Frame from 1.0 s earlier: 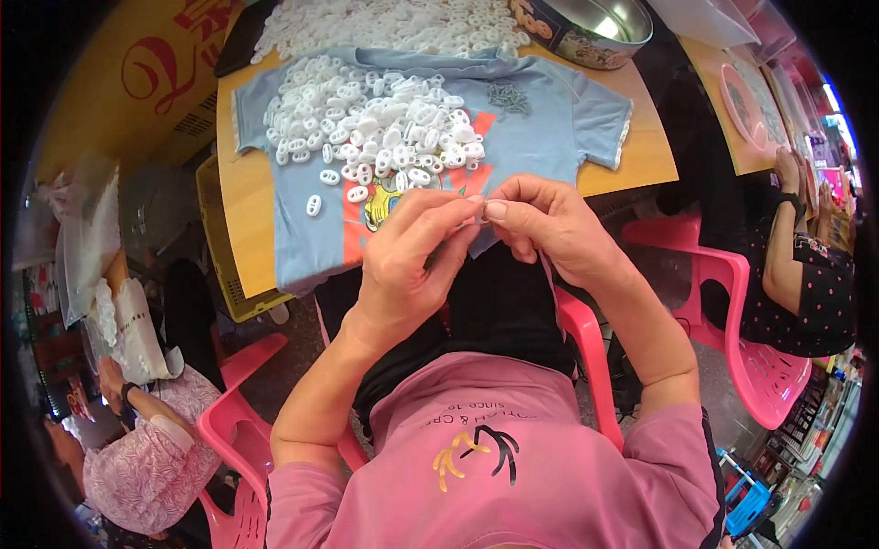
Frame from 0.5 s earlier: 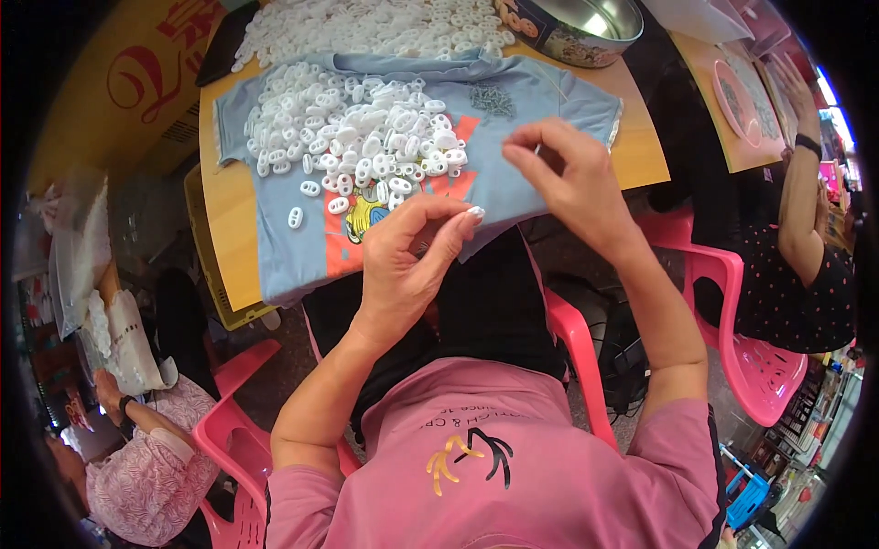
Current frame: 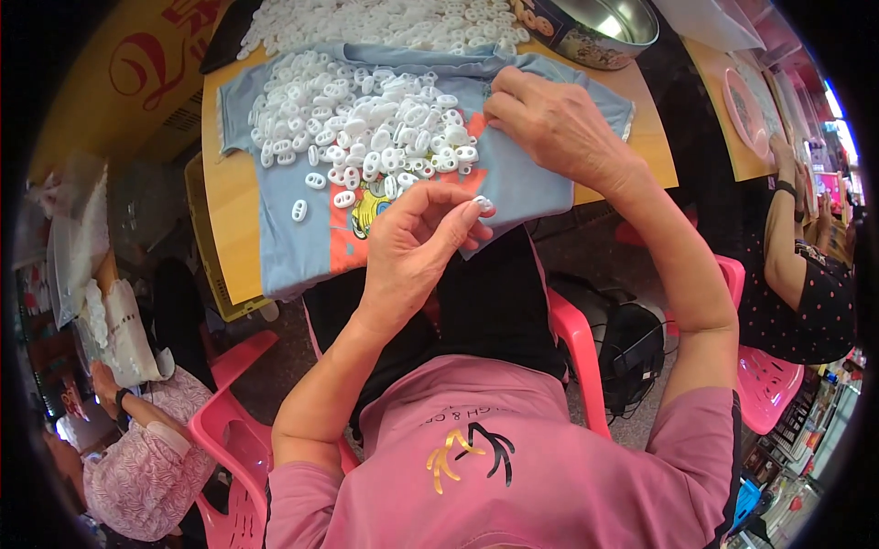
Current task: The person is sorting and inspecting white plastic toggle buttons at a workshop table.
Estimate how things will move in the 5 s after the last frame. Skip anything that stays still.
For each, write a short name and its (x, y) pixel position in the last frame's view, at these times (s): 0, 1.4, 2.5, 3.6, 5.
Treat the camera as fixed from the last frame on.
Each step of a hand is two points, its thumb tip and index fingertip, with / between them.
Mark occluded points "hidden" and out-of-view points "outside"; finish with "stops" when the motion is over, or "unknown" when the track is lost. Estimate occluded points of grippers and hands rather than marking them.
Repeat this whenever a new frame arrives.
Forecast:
white plastic toggle piece: (483, 205) (484, 194) (471, 203) (472, 229) (329, 258)
small metal spring: hidden (494, 199) (479, 209) (479, 238) (336, 262)
left hand: (472, 208)/(475, 199) (480, 199)/(480, 192) (465, 207)/(466, 201) (468, 230)/(468, 227) (323, 265)/(326, 252)
right hand: (507, 117)/(502, 110) (508, 180)/(494, 178) (494, 197)/(498, 185) (487, 231)/(493, 220) (371, 223)/(358, 193)

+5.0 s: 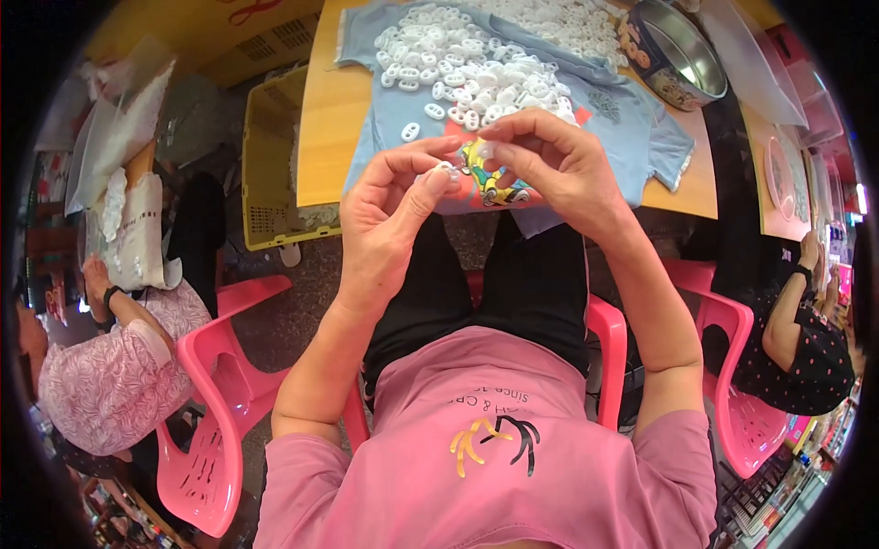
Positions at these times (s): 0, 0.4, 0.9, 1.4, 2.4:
white plastic toggle piece: (449, 172) (514, 187) (520, 174) (530, 174) (541, 166)
small metal spring: (455, 177) (521, 192) hidden hidden hidden
white plastic toggle shell: (486, 150) (530, 163) (562, 168) (553, 164) (550, 158)
left hand: (443, 175)/(445, 166) (508, 195)/(508, 181) (514, 179)/(512, 171) (526, 182)/(523, 174) (536, 173)/(534, 170)
right hand: (494, 156)/(486, 128) (540, 172)/(527, 142) (574, 174)/(558, 143) (572, 169)/(556, 149) (562, 176)/(556, 152)

